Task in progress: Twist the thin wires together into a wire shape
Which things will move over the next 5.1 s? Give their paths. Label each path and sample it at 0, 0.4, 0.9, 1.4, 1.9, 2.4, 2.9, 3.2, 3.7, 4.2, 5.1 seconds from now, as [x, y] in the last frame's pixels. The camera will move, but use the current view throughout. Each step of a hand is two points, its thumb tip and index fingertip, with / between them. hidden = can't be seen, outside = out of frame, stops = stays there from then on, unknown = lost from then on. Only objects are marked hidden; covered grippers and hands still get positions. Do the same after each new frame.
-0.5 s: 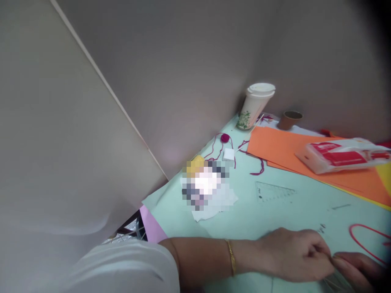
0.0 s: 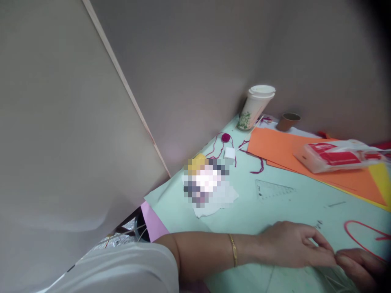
thin green and white wire bundle: [336, 260] [337, 254] outside outside [376, 262] [365, 254] [368, 256] [349, 246] [342, 242] [335, 226] [353, 245]
left hand: [336, 266]/[330, 255] [336, 258]/[327, 250] [315, 219]/[308, 226] outside [372, 258]/[357, 259] [361, 250]/[351, 249] [365, 249]/[348, 247] [352, 239]/[341, 241] [347, 236]/[335, 238] [337, 219]/[325, 222] [346, 233]/[333, 236]

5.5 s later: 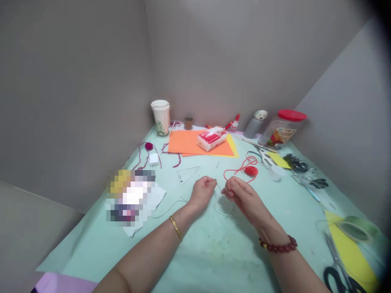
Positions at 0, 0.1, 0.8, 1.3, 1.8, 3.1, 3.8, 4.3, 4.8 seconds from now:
thin green and white wire bundle: [218, 186] [215, 183] [223, 187] [225, 189] [225, 193] [223, 189] [215, 181] [222, 185] [226, 188]
left hand: [216, 180]/[214, 186] [215, 179]/[213, 184] [223, 182]/[220, 187] [224, 185]/[222, 189] [224, 191]/[222, 195] [224, 183]/[220, 188] [213, 177]/[211, 183] [222, 181]/[219, 187] [227, 186]/[226, 192]
right hand: [231, 180]/[231, 192] [234, 183]/[232, 194] [225, 194]/[229, 198] [234, 177]/[237, 184] [225, 183]/[232, 189] [230, 194]/[227, 199] [252, 192]/[252, 197] [237, 181]/[233, 177] [226, 185]/[225, 188]

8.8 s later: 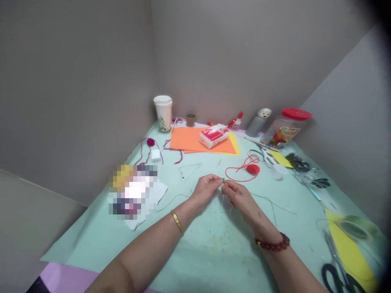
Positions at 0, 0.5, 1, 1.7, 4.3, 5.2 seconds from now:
left hand: [225, 180]/[222, 183] [227, 182]/[225, 184] [226, 184]/[225, 185] [224, 180]/[223, 183] [224, 189]/[226, 193] [224, 175]/[220, 182]
right hand: [223, 187]/[227, 194] [224, 187]/[230, 192] [225, 188]/[227, 194] [231, 181]/[230, 181] unknown

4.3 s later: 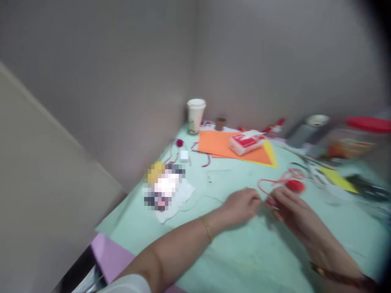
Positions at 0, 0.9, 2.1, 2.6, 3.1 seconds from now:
thin green and white wire bundle: [264, 203] [259, 198] [261, 197] [257, 197] [257, 200]
left hand: [261, 203]/[262, 208] [264, 188]/[257, 194] [260, 198]/[257, 204] [258, 189]/[253, 195] [263, 190]/[255, 196]

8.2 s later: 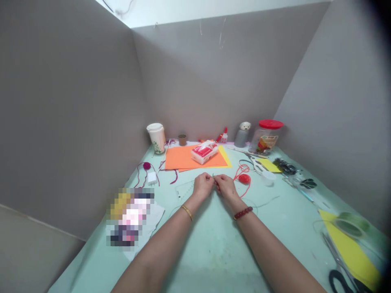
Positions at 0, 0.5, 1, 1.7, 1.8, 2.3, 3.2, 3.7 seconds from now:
left hand: [211, 179]/[212, 183] [211, 173]/[211, 177] [213, 173]/[210, 176] [212, 173]/[209, 176] [213, 173]/[210, 176] [213, 174]/[208, 175] [211, 176]/[209, 181] [209, 179]/[211, 180]

